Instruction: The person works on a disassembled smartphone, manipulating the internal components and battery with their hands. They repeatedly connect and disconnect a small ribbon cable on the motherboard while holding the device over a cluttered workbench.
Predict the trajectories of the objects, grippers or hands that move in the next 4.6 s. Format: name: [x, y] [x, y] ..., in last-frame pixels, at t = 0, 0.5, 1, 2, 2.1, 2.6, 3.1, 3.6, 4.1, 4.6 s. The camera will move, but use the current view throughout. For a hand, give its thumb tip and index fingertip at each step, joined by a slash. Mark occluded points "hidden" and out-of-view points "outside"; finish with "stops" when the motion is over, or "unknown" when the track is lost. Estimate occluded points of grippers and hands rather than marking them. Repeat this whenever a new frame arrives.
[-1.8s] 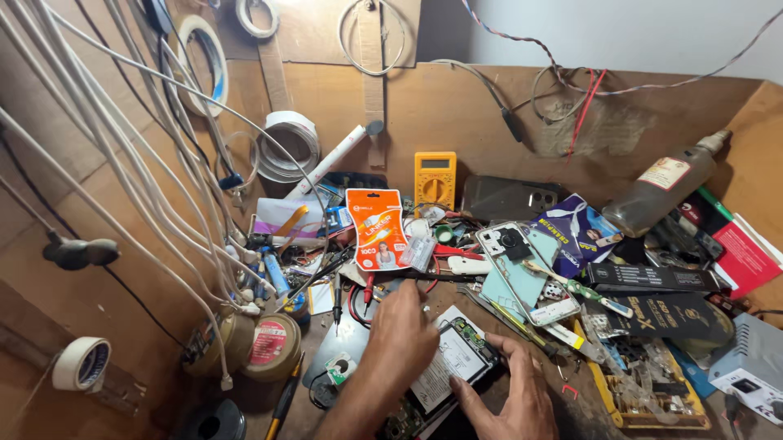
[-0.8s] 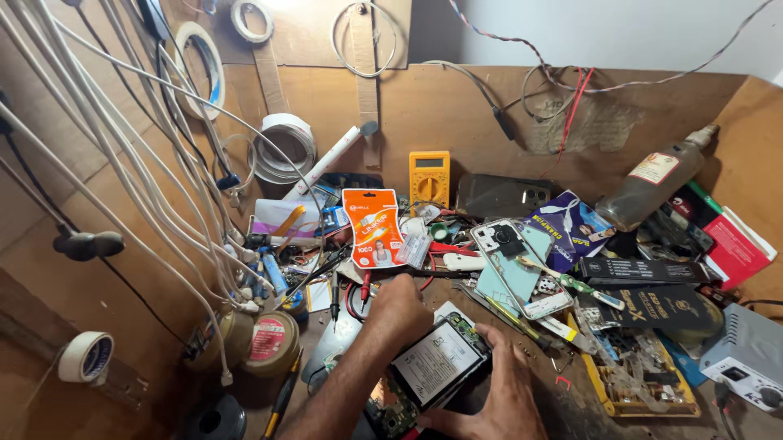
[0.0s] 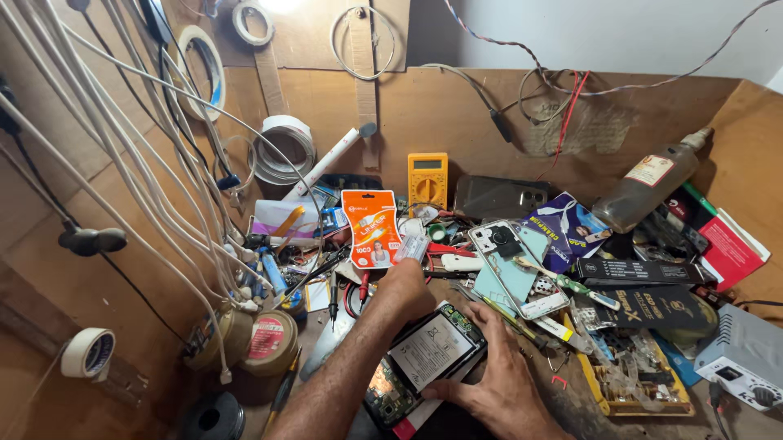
left hand: [425, 302]/[414, 287] [433, 302]/[400, 272] [415, 314]/[402, 289] [400, 313]/[398, 290] [409, 314]/[402, 291] [457, 385]/[413, 307] [453, 373]/[397, 287] [454, 374]/[400, 286] [451, 372]/[395, 286] [450, 372]/[394, 284]
right hand: [423, 389]/[477, 300] [421, 384]/[475, 299] [428, 385]/[477, 301] [417, 389]/[472, 297] [418, 388]/[470, 298] [468, 337]/[473, 297] [445, 311]/[438, 294] [426, 322]/[424, 312] [420, 320]/[415, 307] [418, 311]/[421, 298]

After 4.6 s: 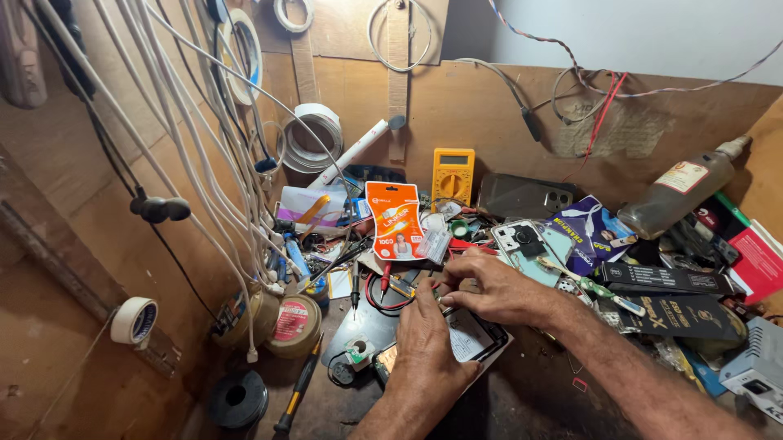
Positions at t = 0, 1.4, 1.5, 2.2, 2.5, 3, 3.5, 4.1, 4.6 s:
left hand: [476, 365]/[424, 275] [444, 393]/[414, 325] [445, 390]/[415, 325] [456, 382]/[430, 311] [453, 378]/[430, 307] [455, 380]/[429, 313] [457, 377]/[429, 312] [446, 391]/[407, 306] [448, 395]/[403, 301]
right hand: [445, 303]/[448, 291] [454, 311]/[464, 305] [453, 310]/[464, 305] [456, 309]/[465, 304] [453, 307]/[465, 299] [453, 300]/[466, 300] [454, 301]/[466, 298] [456, 304]/[467, 299] [463, 328]/[456, 277]

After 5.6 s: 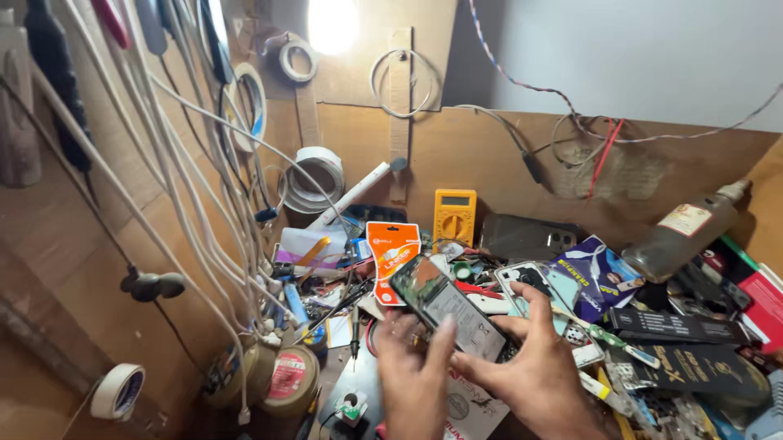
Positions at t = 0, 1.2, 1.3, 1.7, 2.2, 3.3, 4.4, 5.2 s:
disassembled smartphone with exposed battery: [453, 313] [450, 326] [449, 326] [450, 328] [448, 328] [448, 327] [446, 324] [435, 317]
left hand: [444, 322]/[400, 305] [447, 311]/[435, 285] [447, 311]/[434, 284] [448, 312]/[427, 284] [448, 311]/[430, 286] [447, 312]/[432, 287] [441, 309]/[428, 291] [431, 307]/[417, 285]
right hand: [458, 360]/[518, 286] [475, 299]/[474, 311] [472, 305]/[472, 310] [470, 310]/[476, 313] [469, 298]/[472, 302] [472, 302]/[473, 309] [491, 312]/[488, 323] [481, 337]/[493, 350]

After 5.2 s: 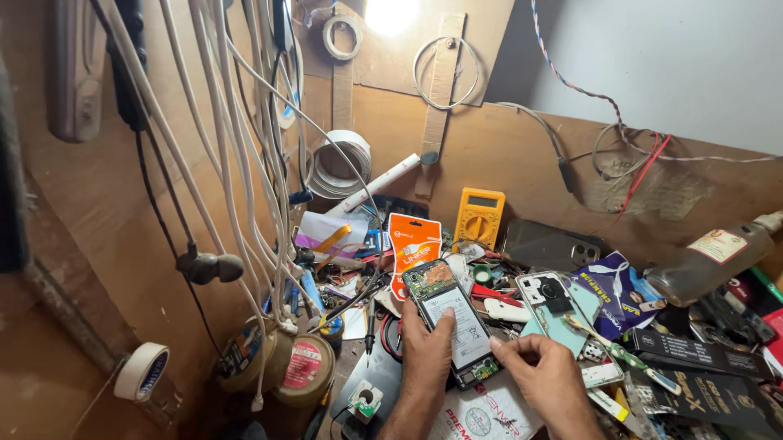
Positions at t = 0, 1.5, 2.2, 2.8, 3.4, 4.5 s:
right hand: [496, 348]/[506, 362] [492, 342]/[497, 339] [469, 287]/[471, 294] [471, 290]/[473, 296] [475, 295]/[474, 301] [479, 304]/[481, 303]

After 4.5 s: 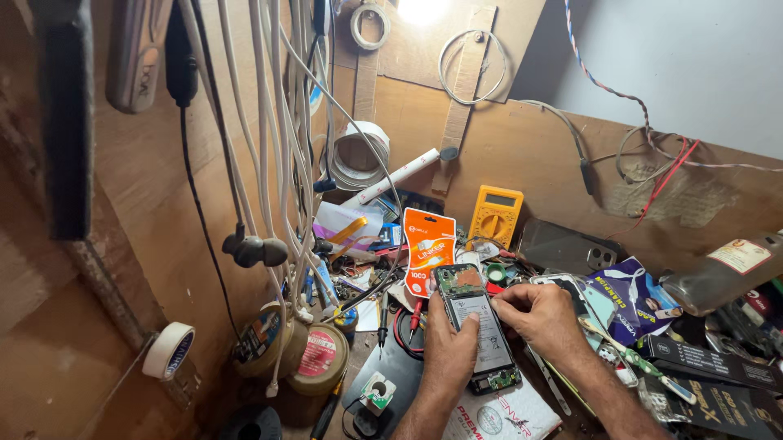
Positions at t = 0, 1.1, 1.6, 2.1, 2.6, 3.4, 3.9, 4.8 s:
disassembled smartphone with exposed battery: [477, 330] [473, 326] [472, 324] [468, 320] stops
right hand: [496, 303]/[496, 303] [504, 320]/[506, 325] [510, 320]/[513, 323] [501, 325]/[503, 326] [501, 330]/[507, 336] [508, 337]/[510, 339] [520, 338]/[517, 343] [513, 340]/[519, 347]

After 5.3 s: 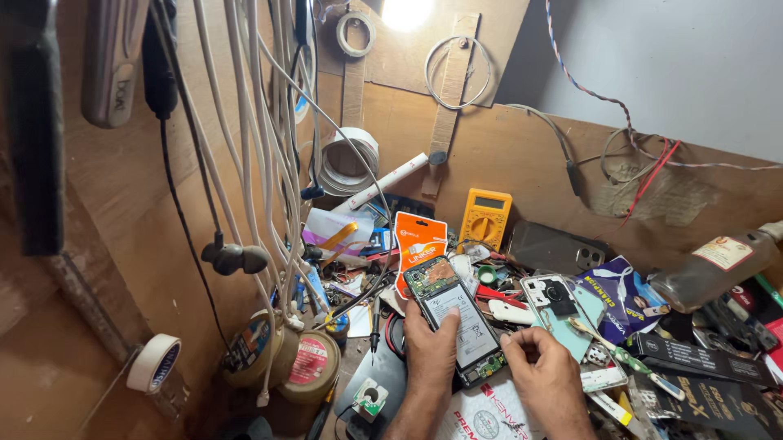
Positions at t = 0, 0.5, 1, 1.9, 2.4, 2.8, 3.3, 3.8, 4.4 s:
left hand: [456, 313]/[442, 294] [460, 314]/[445, 294] [459, 314]/[446, 294] [460, 314]/[446, 294] [462, 314]/[449, 296] [468, 312]/[450, 289] [469, 314]/[431, 278] stops
right hand: [505, 339]/[513, 349] [504, 341]/[510, 352] [503, 342]/[507, 351] [503, 342]/[502, 347] [505, 345]/[502, 347] [508, 346]/[507, 347] [506, 350]/[508, 350] stops

